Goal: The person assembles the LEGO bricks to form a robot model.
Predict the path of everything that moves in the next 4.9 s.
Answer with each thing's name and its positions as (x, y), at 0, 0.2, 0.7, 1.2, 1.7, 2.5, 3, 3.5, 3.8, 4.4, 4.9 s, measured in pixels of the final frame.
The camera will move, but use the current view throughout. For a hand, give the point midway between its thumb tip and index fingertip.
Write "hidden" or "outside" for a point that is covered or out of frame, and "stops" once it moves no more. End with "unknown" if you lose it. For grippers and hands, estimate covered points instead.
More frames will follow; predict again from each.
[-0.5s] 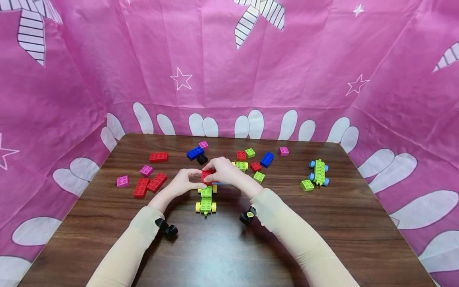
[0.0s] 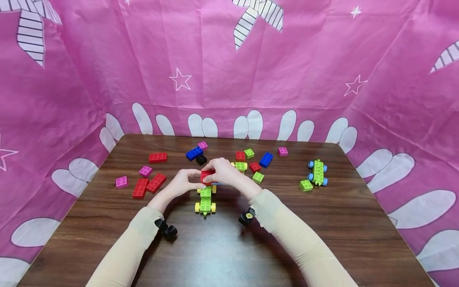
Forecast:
left hand: (208, 181) (209, 181) (210, 182) (209, 182) (209, 181) (215, 166) (231, 165) (239, 173) (240, 176) stops
right hand: (205, 177) (205, 177) (206, 177) (205, 178) (206, 176) (232, 153) (248, 153) (247, 153) (246, 154) (245, 157) (247, 162)

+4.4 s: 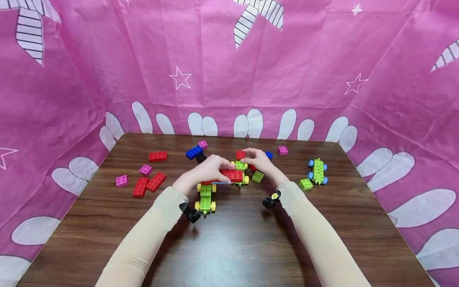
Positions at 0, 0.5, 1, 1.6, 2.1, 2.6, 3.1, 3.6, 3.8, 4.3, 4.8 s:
green brick base with yellow wheels: (240, 167) (242, 175) (241, 185) (242, 192) (242, 196) stops
left hand: (238, 176) (238, 177) (238, 175) (240, 175) (242, 175) (244, 176) (244, 176) (248, 176) stops
right hand: (245, 156) (247, 161) (246, 168) (247, 175) (246, 179) stops

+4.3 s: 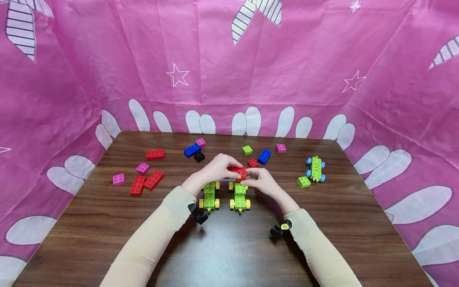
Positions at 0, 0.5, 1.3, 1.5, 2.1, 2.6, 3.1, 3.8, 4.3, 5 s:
left hand: (247, 174) (247, 174) (247, 175) (247, 175) (247, 175) (248, 175) (247, 178) (240, 179) (222, 177) (213, 180)

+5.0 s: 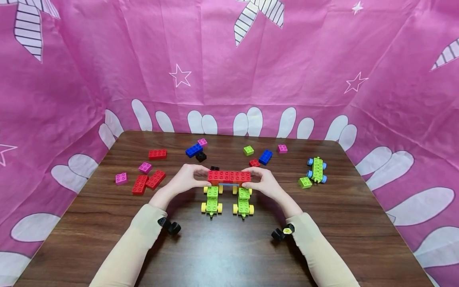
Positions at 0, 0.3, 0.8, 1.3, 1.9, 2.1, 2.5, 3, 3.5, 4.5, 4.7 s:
left hand: (215, 180) (215, 182) (216, 183) (218, 181) (214, 180) (211, 174) (213, 169) stops

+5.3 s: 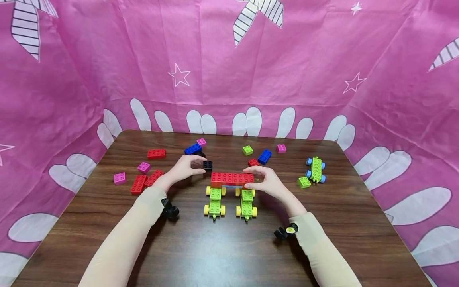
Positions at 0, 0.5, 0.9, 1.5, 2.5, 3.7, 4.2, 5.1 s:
left hand: (209, 167) (207, 164) (209, 166) (211, 173) (214, 176) stops
right hand: (248, 179) (238, 175) (230, 175) (224, 173) (219, 174) stops

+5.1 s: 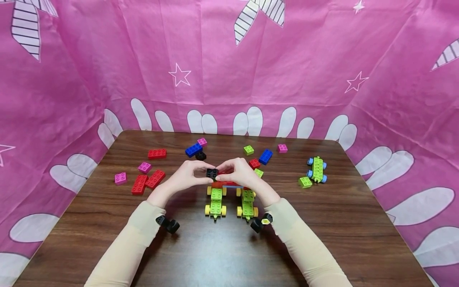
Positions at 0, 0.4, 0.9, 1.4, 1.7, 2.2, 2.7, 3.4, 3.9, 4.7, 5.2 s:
black square brick: (201, 156) (201, 156) (201, 156) (201, 156) (201, 156) (202, 157) (203, 159) (203, 158) (212, 155) (238, 155) (251, 166)
left hand: (217, 177) (210, 166) (205, 157) (208, 157) (207, 157) (207, 157) (208, 158) (207, 158) (215, 154) (242, 154) (254, 166)
right hand: (220, 176) (220, 175) (227, 174) (240, 174) (246, 175) (250, 180) (250, 181) (250, 181) (251, 177) (255, 164) (260, 169)

